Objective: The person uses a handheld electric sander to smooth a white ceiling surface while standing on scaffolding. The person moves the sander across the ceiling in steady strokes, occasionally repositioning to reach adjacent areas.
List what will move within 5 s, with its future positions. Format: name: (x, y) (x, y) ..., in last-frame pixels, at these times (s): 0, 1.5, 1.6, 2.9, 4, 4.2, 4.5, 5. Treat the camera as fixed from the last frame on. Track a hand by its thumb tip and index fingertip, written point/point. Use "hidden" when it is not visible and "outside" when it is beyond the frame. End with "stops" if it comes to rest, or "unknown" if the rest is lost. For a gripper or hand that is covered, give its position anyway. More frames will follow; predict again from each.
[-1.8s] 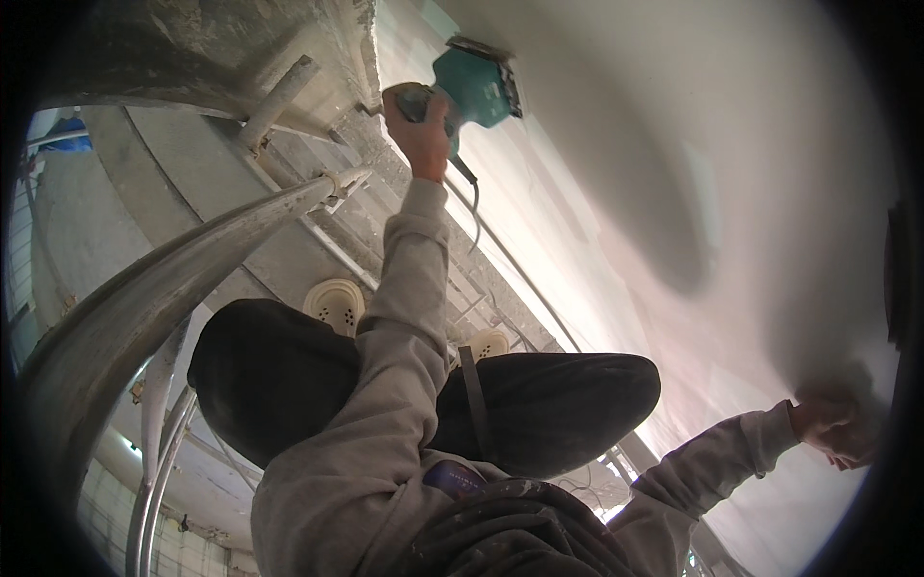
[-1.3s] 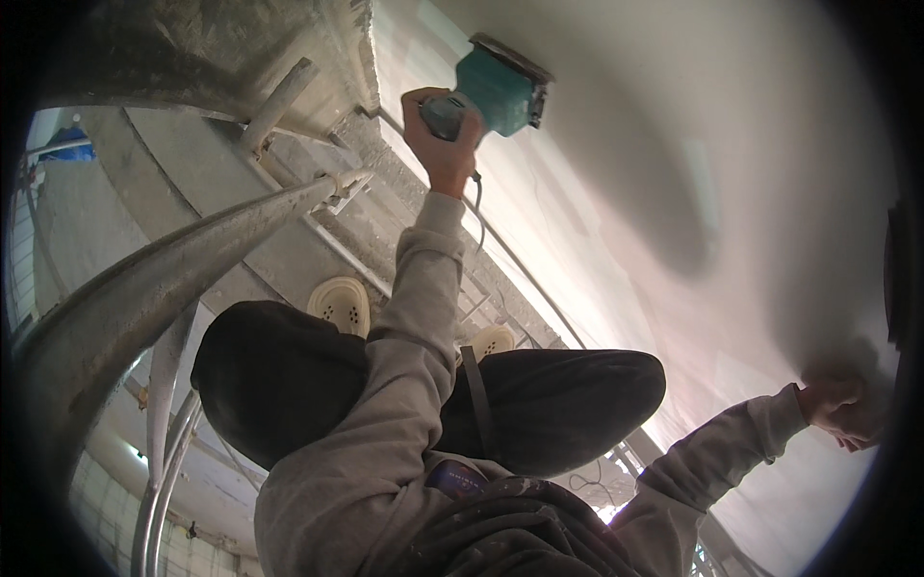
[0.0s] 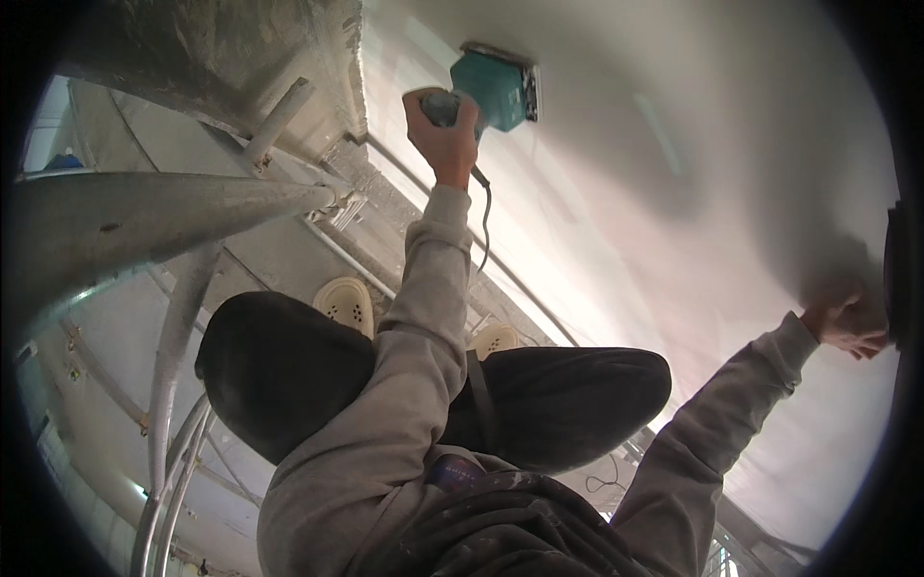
teal electric sander: (485, 91) (539, 126) (536, 119) (459, 92) (479, 59) (477, 60) (483, 57) (484, 46)
left hand: (473, 105)/(445, 97) (531, 148)/(501, 129) (517, 142)/(490, 123) unknown
right hand: (859, 272)/(881, 308) (538, 135)/(501, 126) (528, 127)/(494, 119) (454, 84)/(438, 84) (482, 53)/(456, 49) (472, 53)/(448, 51) (474, 49)/(450, 48) (475, 34)/(448, 30)

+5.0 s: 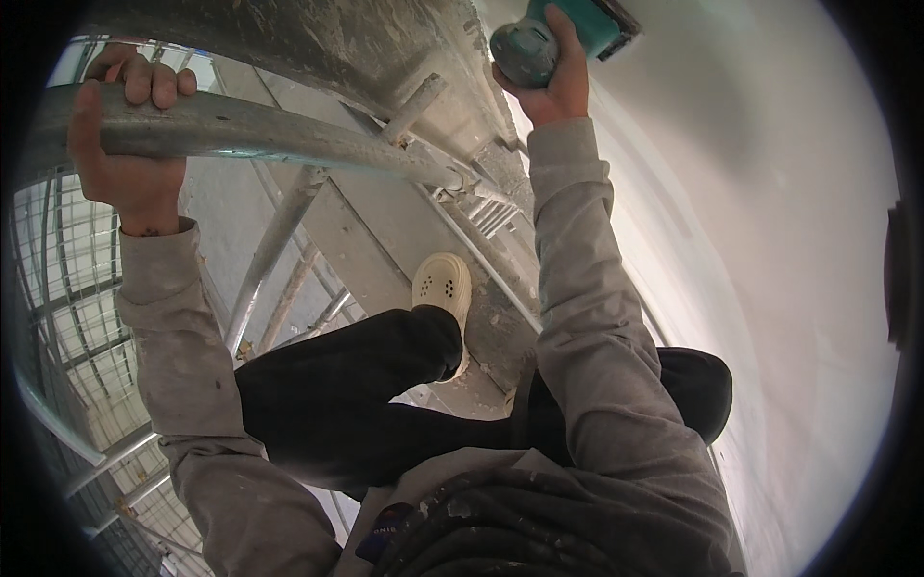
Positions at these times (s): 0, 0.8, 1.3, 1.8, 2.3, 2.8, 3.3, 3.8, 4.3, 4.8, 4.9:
teal electric sander: (569, 29) (519, 15) (522, 38) (526, 40) (531, 45) (488, 19) (481, 14) (480, 22) (476, 18) (472, 8) (469, 5)
left hand: (82, 111)/(132, 50) (76, 126)/(121, 58) (66, 141)/(108, 63) (65, 144)/(101, 87) (76, 127)/(107, 97) (85, 146)/(93, 127) (80, 144)/(104, 109) (88, 147)/(103, 130) (90, 153)/(107, 141) (304, 221)/(295, 161) (327, 241)/(314, 202)
right hand: (553, 16)/(537, 18) outside/(496, 2) (512, 29)/(503, 34) (514, 32)/(509, 36) (513, 32)/(506, 38) (473, 14)/(472, 21) (467, 9)/(467, 17) (465, 14)/(467, 23) (462, 10)/(463, 17) outside/(457, 4) outside/(454, 3)

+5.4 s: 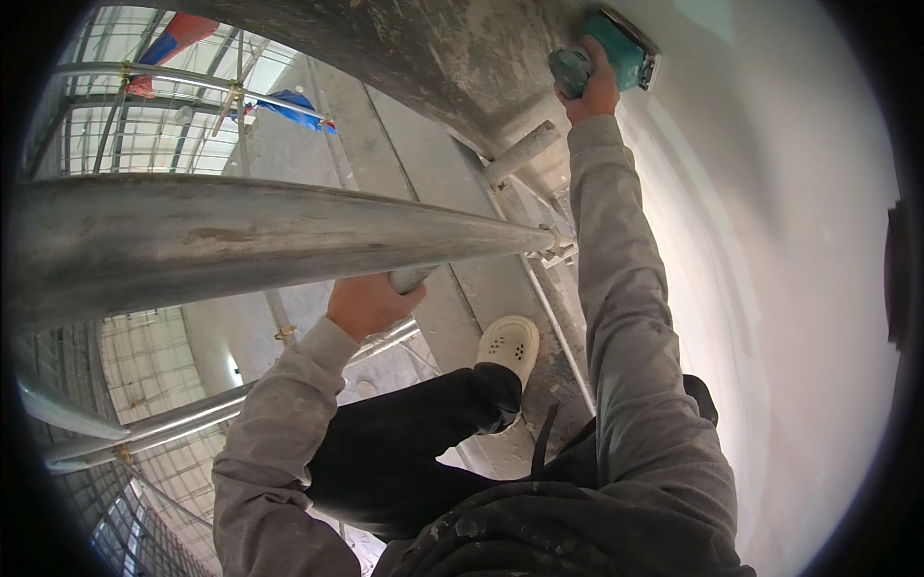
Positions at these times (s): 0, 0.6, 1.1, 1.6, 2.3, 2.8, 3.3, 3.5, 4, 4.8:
teal electric sander: (606, 55) (611, 78) (615, 84) (612, 75) (615, 92) (616, 82) (612, 70) (618, 86) stops
left hand: (416, 285)/(408, 255) (418, 291)/(414, 262) (413, 289)/(412, 259) (419, 282)/(413, 255) (405, 262)/(399, 232) (390, 251)/(386, 225) stops
right hand: (592, 42)/(589, 47) (597, 66)/(595, 72) (598, 73)/(596, 80) (598, 68)/(594, 73) (602, 81)/(600, 89) (607, 72)/(600, 77) (601, 61)/(596, 68) (605, 70)/(601, 76) stops

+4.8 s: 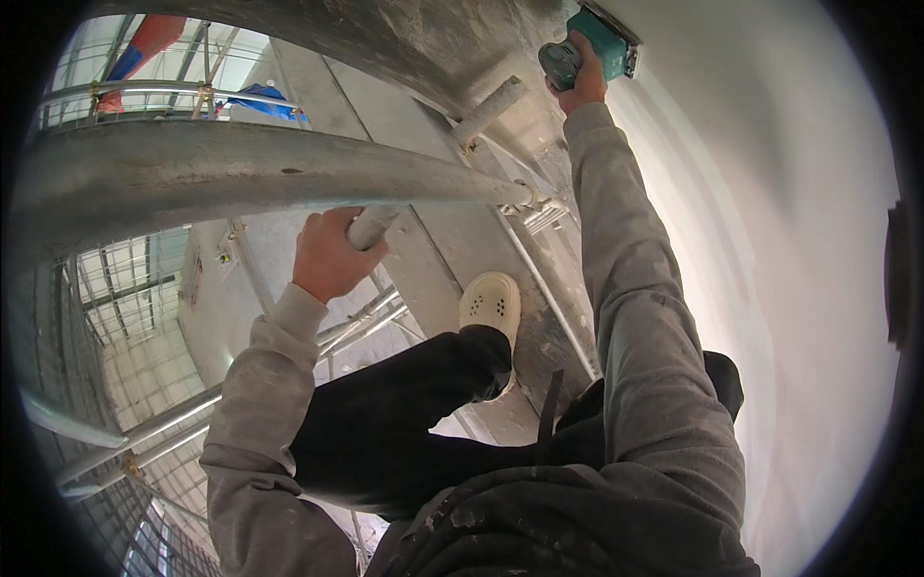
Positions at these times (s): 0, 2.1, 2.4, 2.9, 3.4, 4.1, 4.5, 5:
teal electric sander: (592, 49) (682, 159) (717, 232) (740, 251) (796, 251) (762, 246) (750, 237) (706, 211)
left hand: (379, 242)/(367, 216) (374, 223)/(348, 186) (378, 218)/(357, 196) (373, 227)/(350, 201) (724, 332)/(775, 255) (720, 318)/(749, 260) (709, 301)/(738, 257) (198, 332)/(209, 290)
right hand: (573, 35)/(572, 42) (676, 151)/(664, 147) (712, 225)/(699, 219) (743, 249)/(721, 237) (813, 263)/(766, 219) (767, 259)/(742, 233) (760, 249)/(731, 224) (705, 215)/(683, 203)

